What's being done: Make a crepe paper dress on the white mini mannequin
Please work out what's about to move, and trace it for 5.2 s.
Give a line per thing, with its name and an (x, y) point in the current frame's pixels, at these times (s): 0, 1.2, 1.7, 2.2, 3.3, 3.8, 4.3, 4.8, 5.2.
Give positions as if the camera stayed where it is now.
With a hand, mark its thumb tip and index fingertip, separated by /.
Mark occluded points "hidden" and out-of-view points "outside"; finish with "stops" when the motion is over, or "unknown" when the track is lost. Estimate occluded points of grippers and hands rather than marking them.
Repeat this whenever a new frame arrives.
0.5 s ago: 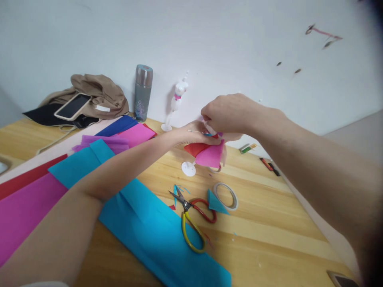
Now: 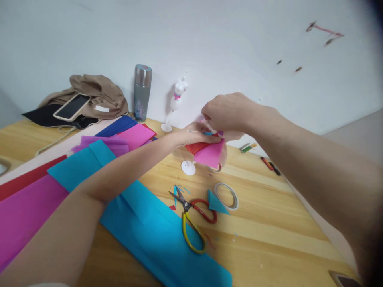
white mini mannequin in purple and cream paper dress: (206, 140) (217, 135) (207, 140) (200, 149) (202, 153) stops
pale pink paper sash strip: hidden hidden (215, 135) (207, 148) (208, 156) (225, 156) (231, 151) (229, 153) (225, 154)
left hand: (222, 139)/(219, 137) (229, 141)/(223, 136) (218, 137)/(218, 132) (207, 150)/(204, 142) (206, 158)/(203, 149) (213, 161)/(208, 152) (212, 167)/(215, 147) (212, 161)/(208, 150) (205, 161)/(204, 154)
right hand: (212, 121)/(213, 121) (197, 110)/(209, 111) (241, 83)/(228, 99) (217, 144)/(218, 149) (213, 155)/(212, 137) (215, 159)/(209, 143) (210, 154)/(209, 140) (210, 152)/(209, 142) (242, 152)/(221, 142)

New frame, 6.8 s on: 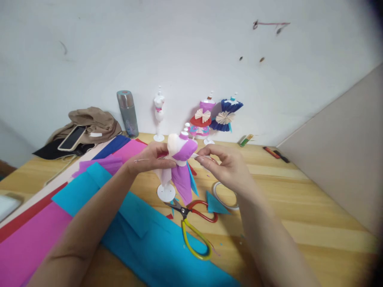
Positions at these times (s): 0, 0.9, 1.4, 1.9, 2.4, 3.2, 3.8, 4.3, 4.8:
white mini mannequin in purple and cream paper dress: (178, 162) (181, 153) (186, 158) (191, 163) (186, 162) (186, 159) (184, 155) (183, 154) (182, 152)
pale pink paper sash strip: (193, 157) (184, 152) (189, 156) (193, 164) (188, 162) (187, 159) (187, 154) (185, 151) (185, 150)
left hand: (180, 167)/(184, 161) (184, 156)/(183, 153) (189, 160)/(188, 157) (198, 169)/(192, 161) unknown
right hand: (196, 155)/(200, 163) (193, 157)/(196, 165) (192, 154)/(189, 146) (193, 160)/(195, 147) (192, 164)/(190, 145) (198, 149)/(201, 153) (195, 153)/(198, 156) (197, 151)/(197, 156) (198, 151)/(199, 154)

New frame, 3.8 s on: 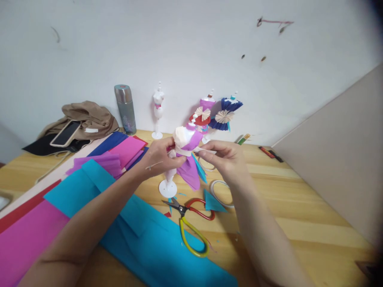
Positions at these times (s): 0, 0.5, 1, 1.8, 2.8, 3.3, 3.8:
right hand: (196, 151)/(198, 155) (198, 149)/(197, 155) (198, 149)/(199, 153) (196, 149)/(194, 157) (191, 152)/(187, 157) (192, 152)/(187, 159) (192, 153)/(190, 160)

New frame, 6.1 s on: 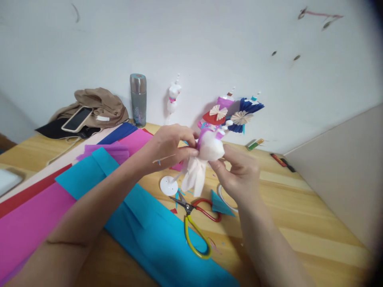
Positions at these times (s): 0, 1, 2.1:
white mini mannequin in purple and cream paper dress: (199, 158) (198, 152) (183, 158)
pale pink paper sash strip: hidden (203, 151) (204, 163)
right hand: (209, 155)/(203, 161) (210, 154)/(210, 161) (195, 159)/(196, 164)

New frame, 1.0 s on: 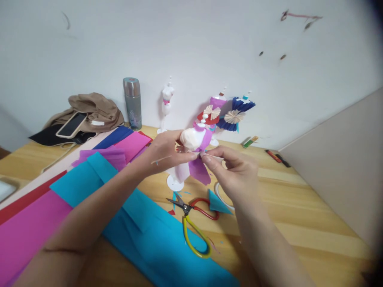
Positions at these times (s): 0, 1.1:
white mini mannequin in purple and cream paper dress: (191, 153) (177, 160)
pale pink paper sash strip: (196, 151) (198, 163)
left hand: (197, 156)/(191, 150) (178, 163)/(182, 155)
right hand: (203, 155)/(203, 162) (189, 160)/(190, 164)

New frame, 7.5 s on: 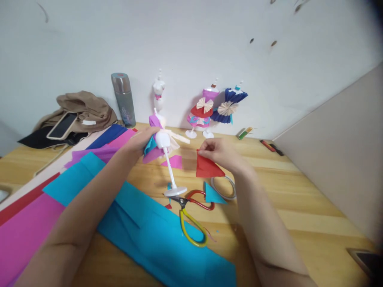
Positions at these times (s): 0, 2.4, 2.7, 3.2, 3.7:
white mini mannequin in purple and cream paper dress: (163, 143) (176, 199) (184, 216) (183, 228) (185, 225)
red crepe paper triangle: (207, 167) (197, 188) stops
pale pink paper sash strip: (180, 138) (192, 196) (200, 216) hidden hidden
left hand: (161, 131)/(160, 135) (175, 180)/(171, 185) (183, 201)/(183, 204) unknown
right hand: (198, 154)/(202, 156) (205, 195)/(198, 202) (194, 202)/(187, 213) (181, 235)/(186, 219) (183, 234)/(186, 220)

